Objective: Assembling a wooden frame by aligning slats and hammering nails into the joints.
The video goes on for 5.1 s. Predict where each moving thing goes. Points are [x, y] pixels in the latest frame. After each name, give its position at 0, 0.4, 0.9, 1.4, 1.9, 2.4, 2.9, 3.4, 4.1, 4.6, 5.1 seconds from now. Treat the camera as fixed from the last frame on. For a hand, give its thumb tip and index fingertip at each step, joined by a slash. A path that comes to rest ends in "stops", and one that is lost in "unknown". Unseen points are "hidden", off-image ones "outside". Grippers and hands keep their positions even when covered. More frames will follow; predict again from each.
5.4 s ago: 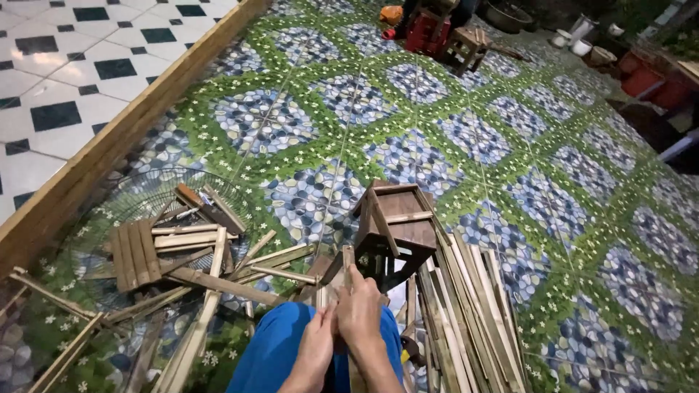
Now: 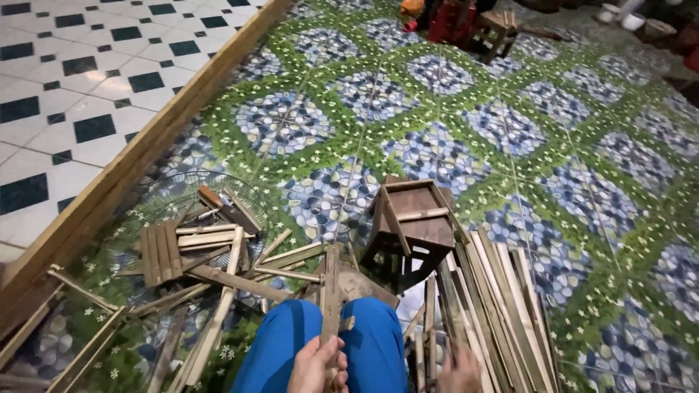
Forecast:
wooden slat frame: [330, 300] [331, 309] [323, 315] [321, 316] [319, 314] [319, 314] [321, 316] [319, 317] [313, 306] [298, 303] [300, 298]
left hand: [333, 335]/[343, 345] [330, 331]/[329, 321] [323, 329]/[323, 317] [318, 334]/[314, 318] [309, 333]/[314, 317] [308, 335]/[315, 319] [312, 338]/[315, 321] [314, 337]/[313, 320] [297, 330]/[295, 315] [246, 341]/[254, 327] [254, 336]/[262, 325]
right hand: [438, 343]/[440, 333] [349, 335]/[343, 315] [328, 316]/[323, 327] [321, 328]/[315, 321] [327, 323]/[318, 313] [326, 323]/[321, 305] [326, 323]/[320, 306] [329, 323]/[321, 309] [373, 308]/[371, 290] [296, 318]/[298, 302] [303, 327]/[298, 303]

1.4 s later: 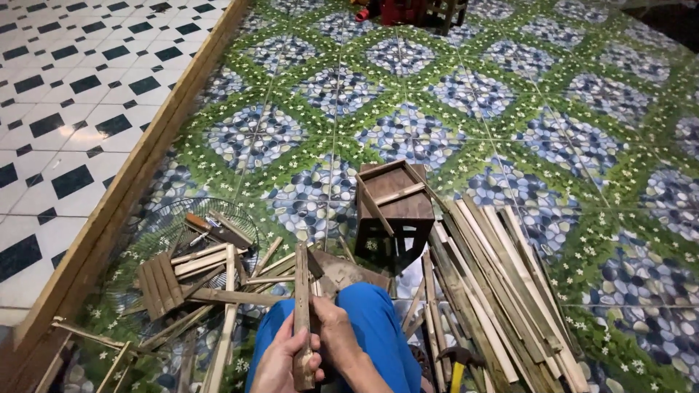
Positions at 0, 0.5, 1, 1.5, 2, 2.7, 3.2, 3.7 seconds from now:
wooden slat frame: [305, 306] [304, 305] [305, 305] [306, 307] [305, 308] [302, 300] [290, 301] [291, 296]
left hand: [304, 323]/[301, 310] [297, 324]/[302, 309] [297, 325]/[304, 311] [301, 328]/[305, 312] [302, 326]/[302, 312] [288, 325]/[287, 312] [247, 346]/[253, 332] [253, 340]/[261, 329]
right hand: [306, 316]/[300, 312] [312, 311]/[302, 304] [312, 311]/[303, 296] [312, 311]/[303, 297] [315, 311]/[305, 300] [357, 289]/[353, 273] [286, 313]/[287, 299] [296, 321]/[288, 300]

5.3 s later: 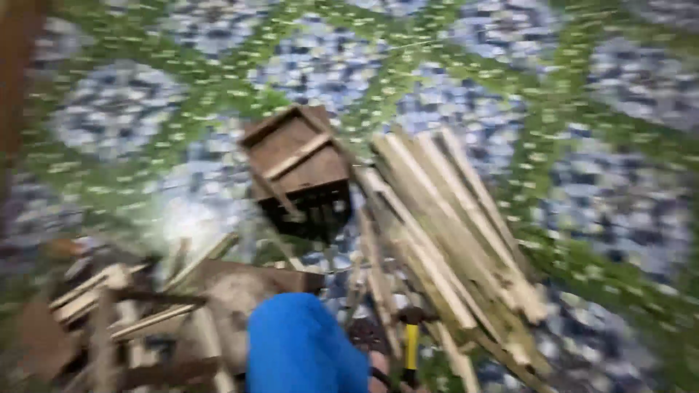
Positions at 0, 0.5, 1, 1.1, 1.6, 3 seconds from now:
wooden slat frame: hidden [156, 351] [124, 357] [111, 375] [84, 388] outside
yellow-handled claw hammer: [412, 338] [382, 282] [355, 231] [320, 224] [250, 199] [299, 245]

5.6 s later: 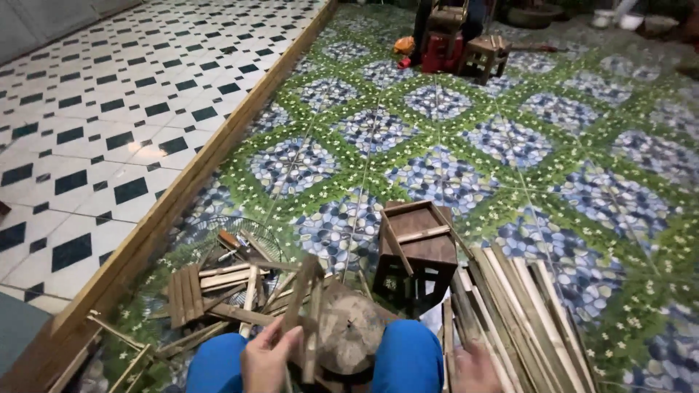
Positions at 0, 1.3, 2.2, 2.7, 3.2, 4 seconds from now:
wooden slat frame: [305, 319] [316, 300] [308, 314] [308, 314] [307, 315] [330, 344]
left hand: [298, 329]/[291, 317] [287, 300]/[283, 321] [267, 302]/[276, 288] [274, 305]/[273, 284] [262, 314]/[262, 283] [295, 319]/[287, 328]
right hand: [461, 350]/[464, 343] [345, 304]/[344, 293] [349, 294]/[345, 284] [358, 297]/[360, 274] [359, 302]/[351, 295] [364, 337]/[365, 334]

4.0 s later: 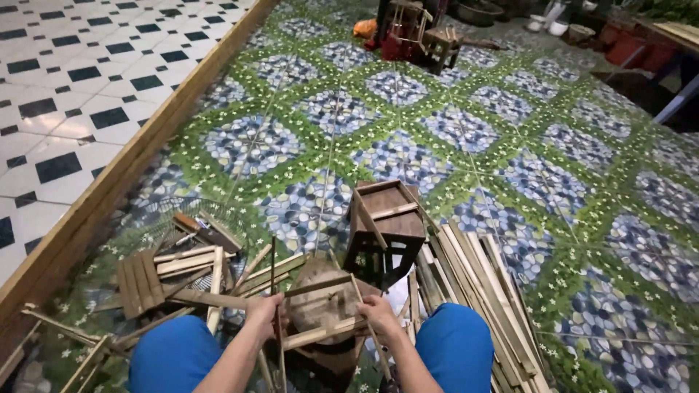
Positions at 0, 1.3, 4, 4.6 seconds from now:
wooden slat frame: [322, 314] [335, 307] [314, 293] [314, 294]
yellow-handled claw hammer: hidden hidden [405, 292] [342, 231]
left hand: [284, 294]/[278, 303] [325, 262]/[328, 258] [323, 263]/[326, 274] [324, 271]/[330, 272]
right hand: [356, 305]/[356, 302] [337, 291]/[340, 296] [385, 294]/[390, 283] [336, 242]/[341, 243]

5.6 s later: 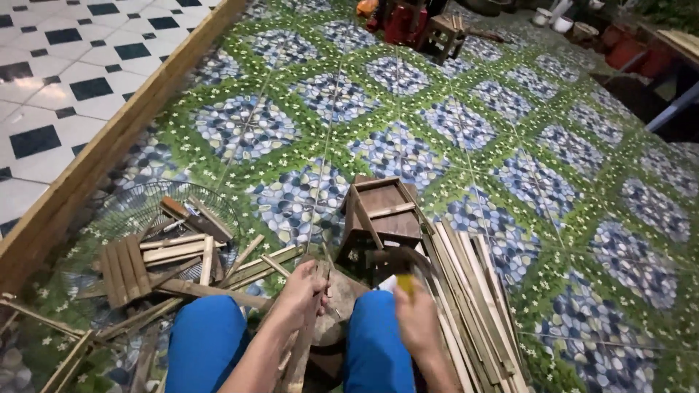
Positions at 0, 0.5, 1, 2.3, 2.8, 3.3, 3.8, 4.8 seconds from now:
wooden slat frame: [305, 333] [300, 327] [319, 330] [316, 301] [316, 295] [314, 294] [301, 279] [311, 282]
yellow-handled claw hammer: [402, 278] [435, 328] [463, 371] [373, 297] [374, 300] [371, 313] [395, 307] [343, 263]
left hand: [322, 280]/[312, 261] [306, 265]/[309, 268] [318, 277]/[312, 273] [313, 288]/[313, 288] [309, 336]/[319, 341] [314, 327]/[319, 335] [341, 294]/[347, 298] [345, 290]/[342, 296]

